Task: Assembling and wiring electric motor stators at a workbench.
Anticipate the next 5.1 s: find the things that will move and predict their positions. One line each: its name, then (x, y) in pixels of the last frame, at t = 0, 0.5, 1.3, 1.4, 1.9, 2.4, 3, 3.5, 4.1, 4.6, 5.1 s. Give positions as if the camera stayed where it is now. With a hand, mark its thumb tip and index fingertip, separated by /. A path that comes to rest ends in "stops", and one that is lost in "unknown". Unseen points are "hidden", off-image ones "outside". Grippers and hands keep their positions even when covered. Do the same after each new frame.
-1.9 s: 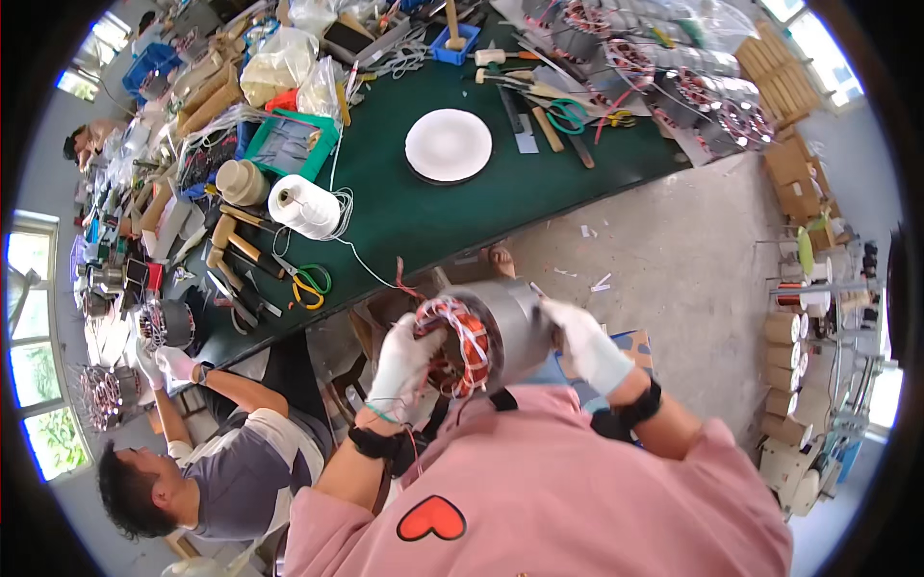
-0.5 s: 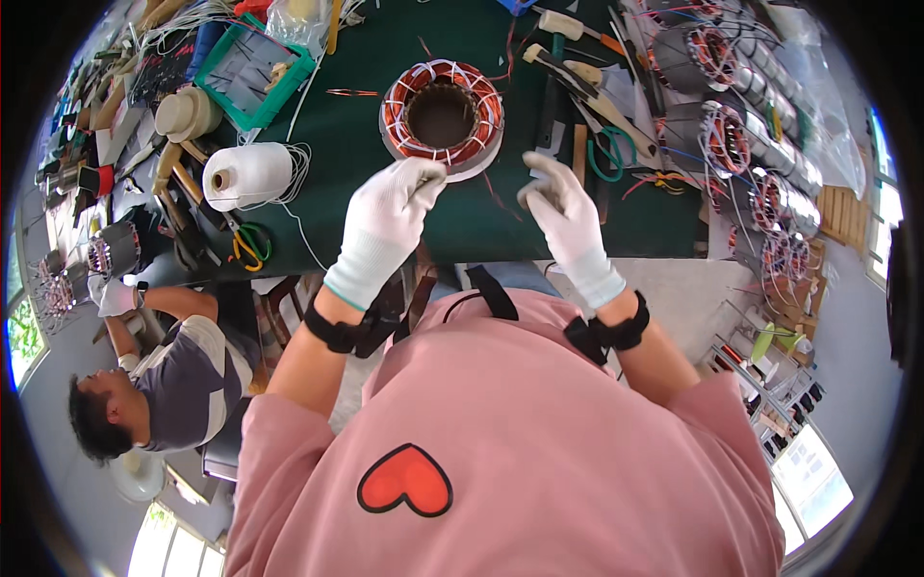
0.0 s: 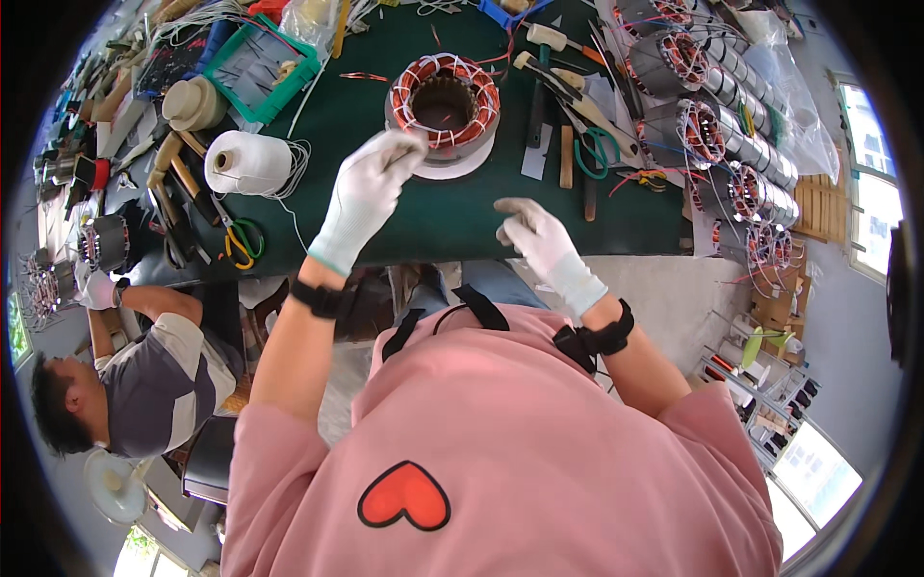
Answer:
left hand: (414, 159)/(423, 152) (426, 174)/(431, 161) (448, 272)/(432, 238) (473, 195)/(447, 157) (458, 193)/(467, 197) (304, 160)/(290, 143) (373, 172)/(376, 167) (341, 89)/(340, 83) (325, 141)/(325, 139) (357, 136)/(360, 132) (352, 147)/(356, 141)
right hand: (507, 226)/(499, 208) (479, 141)/(465, 124) (565, 121)/(555, 139) (525, 72)/(509, 69) (499, 56)/(481, 69) (707, 30)/(680, 30) (485, 39)/(471, 51) (683, 5)/outside outside outside unknown

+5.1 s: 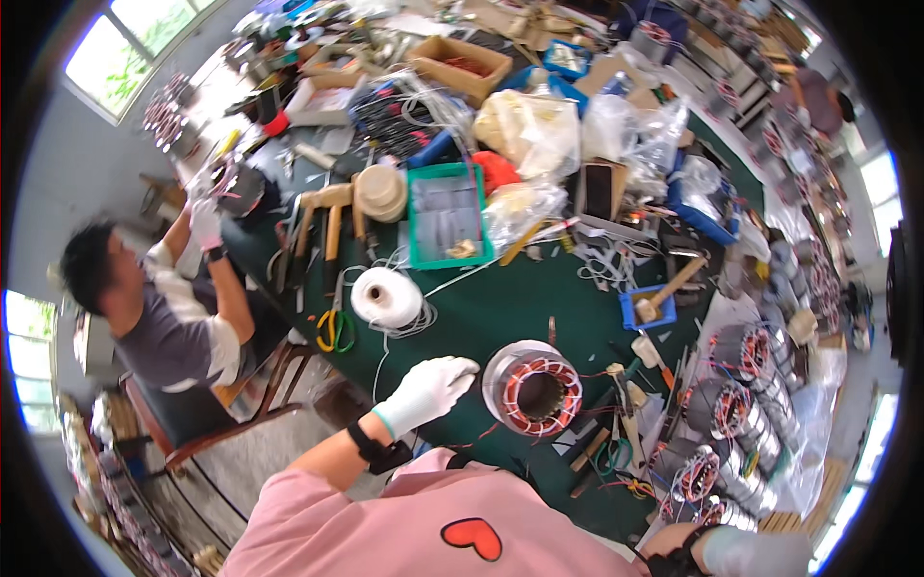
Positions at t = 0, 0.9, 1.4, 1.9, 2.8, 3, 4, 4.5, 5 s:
left hand: (470, 379)/(474, 372) (504, 398)/(504, 351) (494, 417)/(491, 386) (468, 453)/(471, 434) (472, 440)/(479, 440) (469, 443)/(480, 442) (290, 42)/(289, 37) (380, 98)/(377, 94) (385, 85)/(382, 87)
right hand: (764, 536)/(740, 539) (538, 376)/(549, 354) (540, 369)/(546, 353) (549, 377)/(558, 354) (558, 377)/(568, 353) (559, 378)/(569, 354) (565, 382)/(574, 361) (571, 395)/(580, 374) (570, 398)/(579, 379)

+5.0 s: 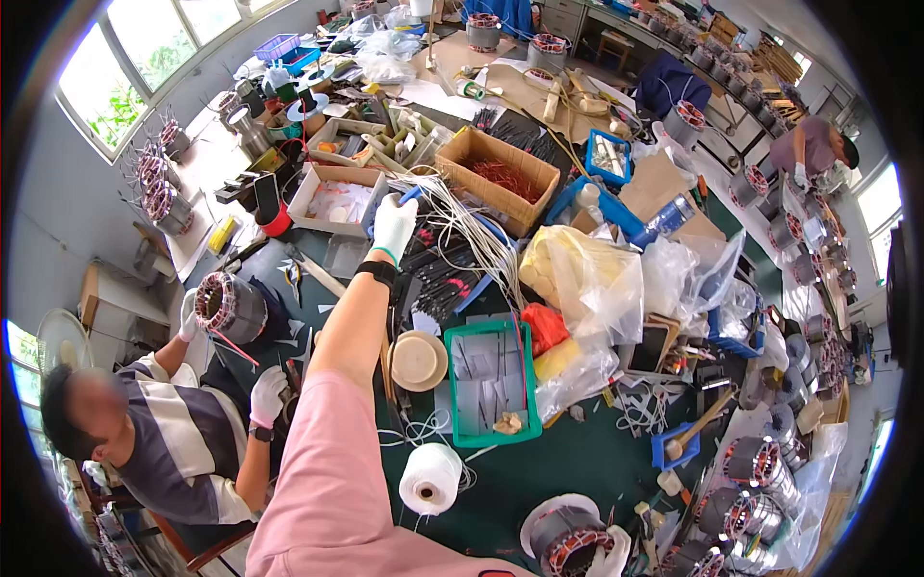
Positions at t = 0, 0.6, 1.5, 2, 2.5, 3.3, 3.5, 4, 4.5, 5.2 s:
gray spool of white sleeving: (306, 108) (306, 108) (306, 108) (306, 108) (306, 108) (283, 158) (295, 171) (299, 165) (299, 165) (276, 265)
left hand: (409, 200)/(404, 199) (418, 195)/(412, 195) (423, 139)/(420, 142) (349, 114)/(348, 111) (385, 183)/(388, 186) (318, 216)/(299, 224) (305, 233)/(292, 243) (318, 229)/(306, 233) (327, 216)/(326, 222) (246, 285)/(245, 270)

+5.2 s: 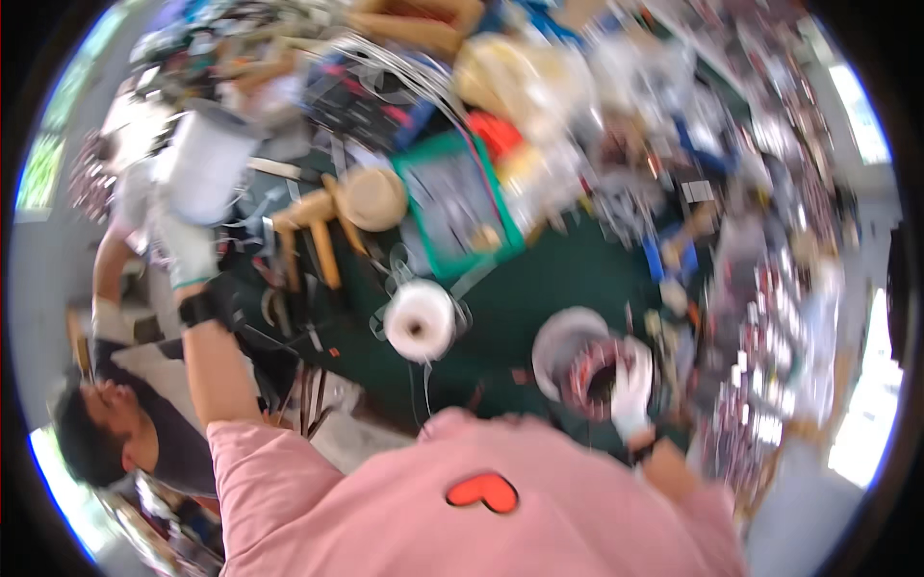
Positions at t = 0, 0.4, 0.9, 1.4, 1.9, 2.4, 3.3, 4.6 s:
gray spool of white sleeving: (206, 162) (517, 333) (537, 302) (543, 309) stops
green-handled scissors: hidden (658, 391) (658, 391) (658, 391) (658, 391) (658, 391) (658, 391) (677, 365)
white sleeving tube lengths: hidden hidden hidden hidden (739, 357) (672, 305) (661, 296) (657, 273)
left hand: (180, 188)/(178, 180) (487, 328)/(475, 275) (547, 339)/(546, 310) (713, 304)/(701, 295) (730, 404)/(714, 399) (567, 446)/(579, 438) (634, 356)/(626, 346) (630, 349)/(632, 339)
right hand: (622, 364)/(628, 347) (618, 360)/(627, 342) (599, 458)/(596, 449) (662, 437)/(657, 426) (715, 409)/(696, 406) (692, 360)/(685, 356) (642, 343)/(632, 337) (659, 359)/(644, 351)

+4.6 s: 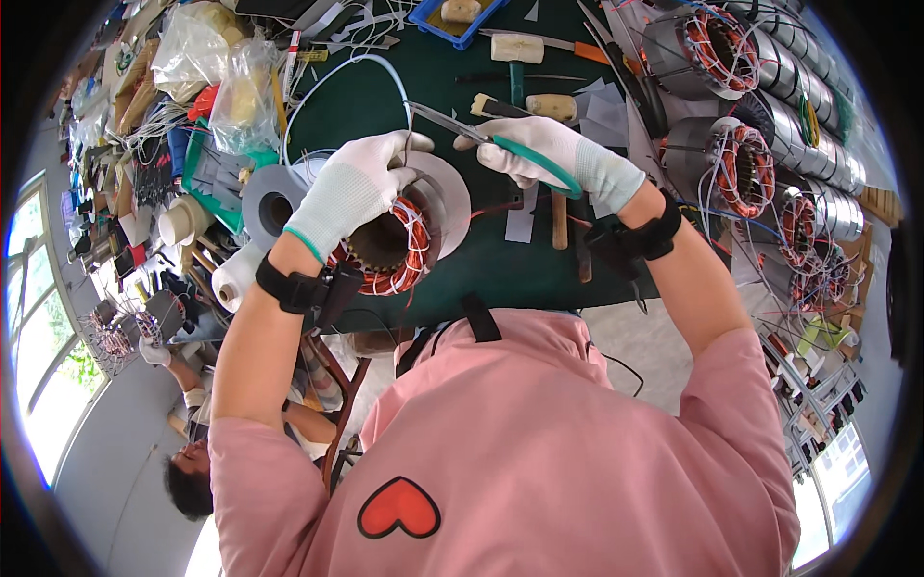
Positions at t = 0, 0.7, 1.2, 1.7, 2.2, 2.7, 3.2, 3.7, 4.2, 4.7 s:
green-handled scissors: (505, 147) (505, 155) (508, 171) (508, 171) (508, 171) (497, 172) (658, 56) (518, 333) (462, 359) (435, 320)
white sleeving tube lengths: (361, 59) (385, 78) (388, 57) (403, 16) (425, 50) (317, 217) (332, 199) (413, 218) (199, 236) (202, 260)
left hand: (411, 171)/(419, 153) (410, 173)/(439, 125) (414, 173)/(423, 151) (414, 110)/(433, 62) (398, 93)/(428, 101) (285, 193)/(319, 162) (334, 232)/(361, 201) (414, 255)/(423, 221) (179, 273)/(179, 239) (180, 305)/(185, 269)
right hand: (475, 155)/(464, 154) (504, 156)/(480, 134) (436, 113)/(422, 112) (513, 60)/(501, 50) (544, 50)/(516, 36) (528, 181)/(496, 139) (612, 42)/(595, 9) (550, 384)/(450, 310) (463, 384)/(426, 378) (426, 334)/(389, 351)

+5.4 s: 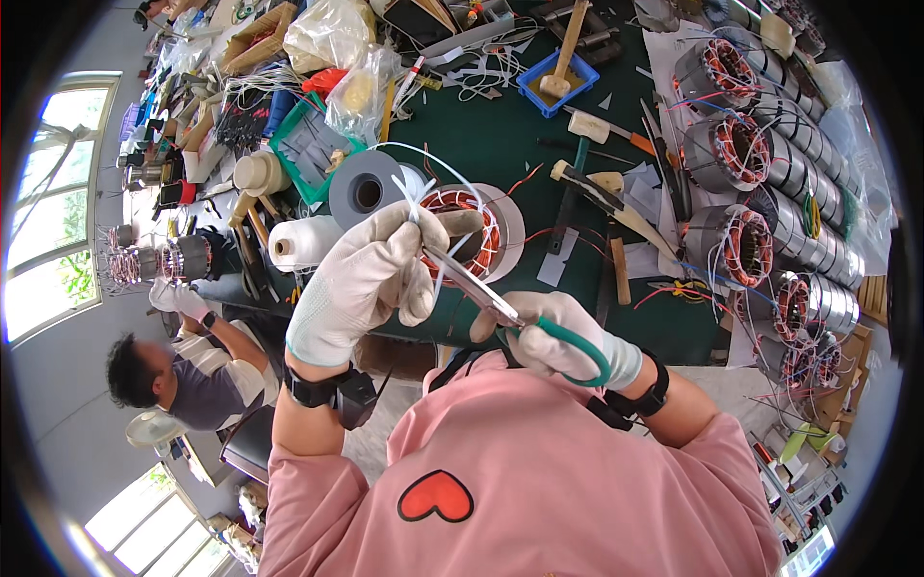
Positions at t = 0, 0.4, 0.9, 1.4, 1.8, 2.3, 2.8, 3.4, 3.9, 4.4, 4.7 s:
green-handled scissors: (517, 323) (586, 303) (615, 254) stops
white sleeving tube lengths: (414, 209) (411, 220) (482, 219) (427, 157) (403, 146) (407, 140) (420, 134) (432, 134) (502, 149) (423, 154) (509, 275)
single white sleeve piece: hidden hidden hidden (455, 181) (442, 153) (445, 150) (450, 148) (454, 153) (490, 187) (501, 186) (510, 186)
left hand: (405, 220)/(430, 240) (408, 215)/(432, 215) (478, 239)/(489, 236) (448, 168)/(454, 165) (428, 145)/(429, 156) (431, 142)/(431, 151) (439, 142)/(440, 148) (448, 147)/(447, 147) (499, 172)/(493, 169) (497, 192)/(483, 178) (486, 305)/(485, 291)
right hand: (513, 339)/(482, 336) (572, 313)/(569, 272) (483, 272)/(478, 267) (495, 189)/(486, 183) (476, 184)/(468, 172) unknown

